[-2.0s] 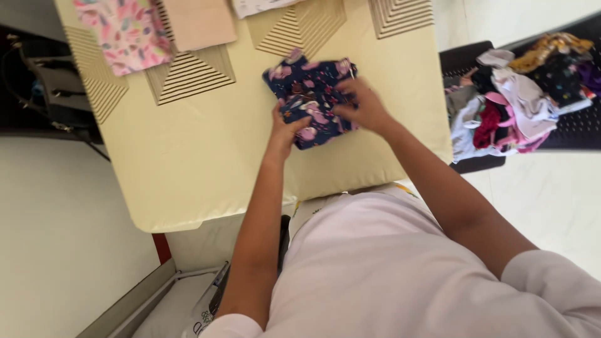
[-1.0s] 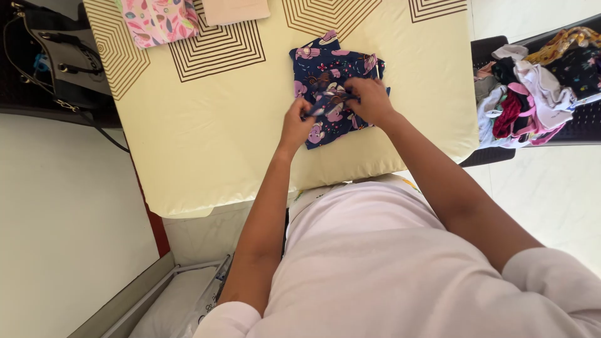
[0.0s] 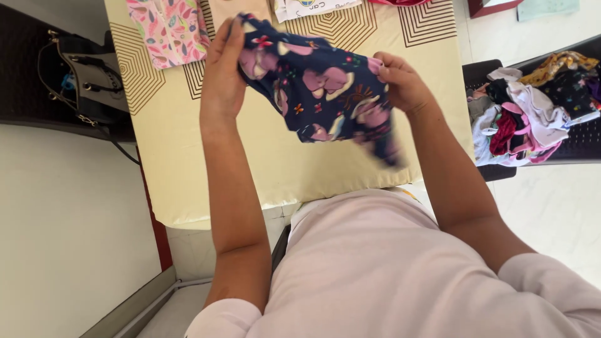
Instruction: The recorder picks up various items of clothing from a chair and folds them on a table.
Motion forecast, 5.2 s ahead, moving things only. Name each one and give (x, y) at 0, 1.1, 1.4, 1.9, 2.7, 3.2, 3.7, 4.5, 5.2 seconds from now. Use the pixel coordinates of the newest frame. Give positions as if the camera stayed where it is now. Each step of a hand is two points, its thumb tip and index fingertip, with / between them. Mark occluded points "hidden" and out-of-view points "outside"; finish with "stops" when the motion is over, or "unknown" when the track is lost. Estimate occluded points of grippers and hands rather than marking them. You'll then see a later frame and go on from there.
navy elephant-print garment: (315, 89) (327, 103) (304, 91) (304, 92) (322, 76) (333, 89) (344, 104) (325, 106) outside
left hand: (236, 30)/(246, 22) (221, 53)/(225, 39) (249, 107)/(223, 94) (253, 162)/(246, 166) (265, 112)/(258, 111) (275, 45)/(264, 43) (279, 99)/(277, 91) (307, 98)/(299, 91) outside
right hand: (376, 83)/(372, 75) (435, 25)/(437, 16) (399, 79)/(407, 80) (386, 138)/(391, 139) (398, 88)/(401, 80) (391, 45)/(399, 36) (404, 90)/(412, 85) (347, 95)/(352, 84) (290, 28)/(260, 11)

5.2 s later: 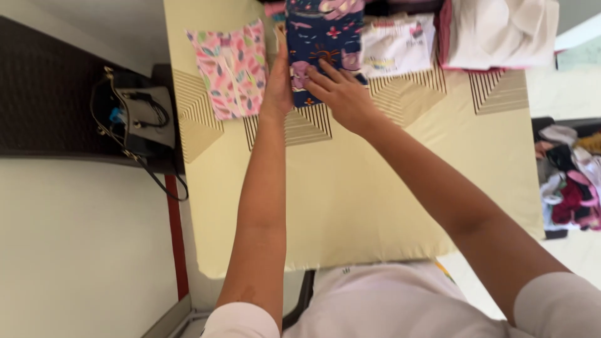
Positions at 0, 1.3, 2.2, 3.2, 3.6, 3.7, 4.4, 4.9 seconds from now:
navy elephant-print garment: (325, 52) (248, 45) stops
white shirt with round school logo: (590, 169) (578, 212) (480, 149) (377, 133) (385, 136) (395, 102) (439, 2) (439, 2)
pale pink shirt bundled with pink strappy garment: hidden (555, 190) (555, 190) (555, 190) (555, 190) (555, 190) (555, 190) (578, 224)
left hand: (278, 47)/(305, 42) (569, 213)/(577, 210) (486, 129)/(500, 139) (401, 152)/(401, 127) (384, 123)/(366, 116) (397, 88)/(378, 77) (550, 189)/(555, 183) (554, 227)/(559, 222)
right hand: (334, 99)/(307, 83) (599, 249)/outside (494, 198)/(506, 179) (405, 159)/(415, 131) (413, 126)/(422, 119) (431, 95)/(437, 90) (567, 219)/(592, 224) (590, 254)/outside

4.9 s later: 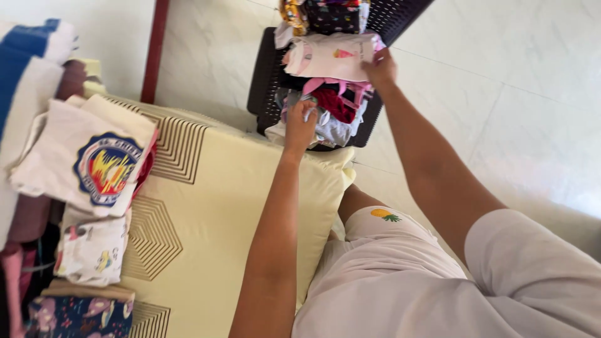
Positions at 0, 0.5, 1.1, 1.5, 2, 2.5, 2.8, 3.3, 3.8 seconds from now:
pale pink shirt bundled with pink strappy garment: (333, 58) (247, 70) (206, 309) outside outside (38, 329) (43, 319) outside outside
left hand: (316, 111)/(313, 105) (249, 161)/(273, 142) outside/(198, 321) outside outside outside outside outside (176, 188)/(168, 181)
right hand: (363, 63)/(377, 57) (275, 88)/(288, 83) (206, 272)/(214, 262) outside (16, 337)/(22, 321) outside outside outside (267, 119)/(269, 112)

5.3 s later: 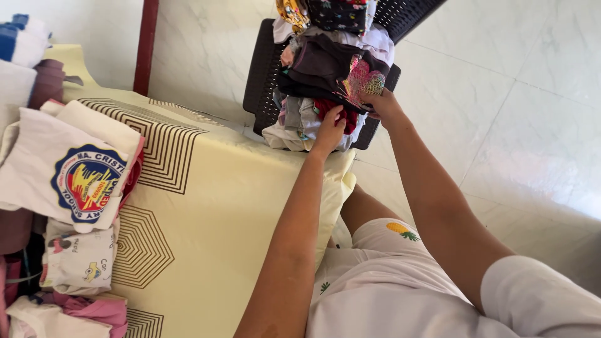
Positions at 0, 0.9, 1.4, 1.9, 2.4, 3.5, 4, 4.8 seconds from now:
dark shirt with pink heart print: (333, 73) (205, 149) (81, 284) (55, 296) (20, 333) stops
dark red velvet garment: (338, 115) (338, 115) (338, 115) (338, 115) (338, 115) (313, 90) (117, 202) outside
left hand: (345, 118)/(343, 103) (176, 199)/(163, 181) outside (39, 328)/outside (98, 247)/(69, 245) (289, 110)/(287, 108) (113, 219)/(109, 191) outside
right hand: (361, 92)/(366, 90) (243, 195)/(237, 173) outside/(24, 326) (34, 311)/(26, 296) (95, 202)/(85, 196) (329, 89)/(334, 78) (165, 179)/(159, 146) (34, 323)/(6, 315)

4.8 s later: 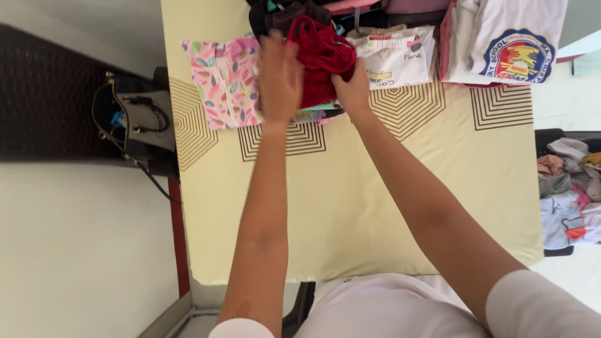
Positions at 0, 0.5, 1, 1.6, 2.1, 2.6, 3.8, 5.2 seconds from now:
dark red velvet garment: (317, 61) (315, 60) (347, 123) stops
grey shirt with orange print: (562, 221) (562, 221) (562, 221) (523, 278) (519, 256) (560, 237) (342, 220) (171, 116)
left hand: (294, 61)/(285, 42) (315, 79)/(300, 51) (506, 231)/(522, 228) (521, 287)/(534, 284) (531, 261)/(541, 258) (480, 236)/(494, 250) (320, 220)/(319, 211) (428, 226)/(435, 219)
right hand: (335, 75)/(349, 52) (330, 79)/(328, 51) (560, 249)/(564, 249) (517, 292)/(518, 298) (550, 278)/(567, 277) outside (360, 217)/(358, 208) (469, 220)/(464, 217)

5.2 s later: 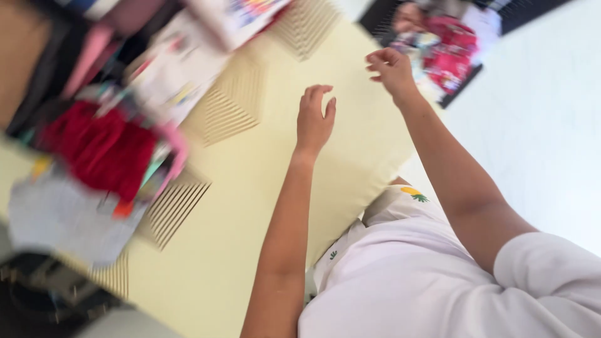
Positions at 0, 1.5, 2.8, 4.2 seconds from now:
red cartoon-print garment: (449, 52) (439, 113) (236, 174) (248, 134)
yellow striped garment: hidden hidden (220, 138) (106, 185)
left hand: (333, 101)/(331, 89) (441, 107)/(429, 89) (206, 179)/(173, 171) (194, 170)/(181, 167)
right hand: (370, 60)/(367, 61) (454, 120)/(457, 121) (232, 120)/(220, 126) (240, 139)/(227, 138)

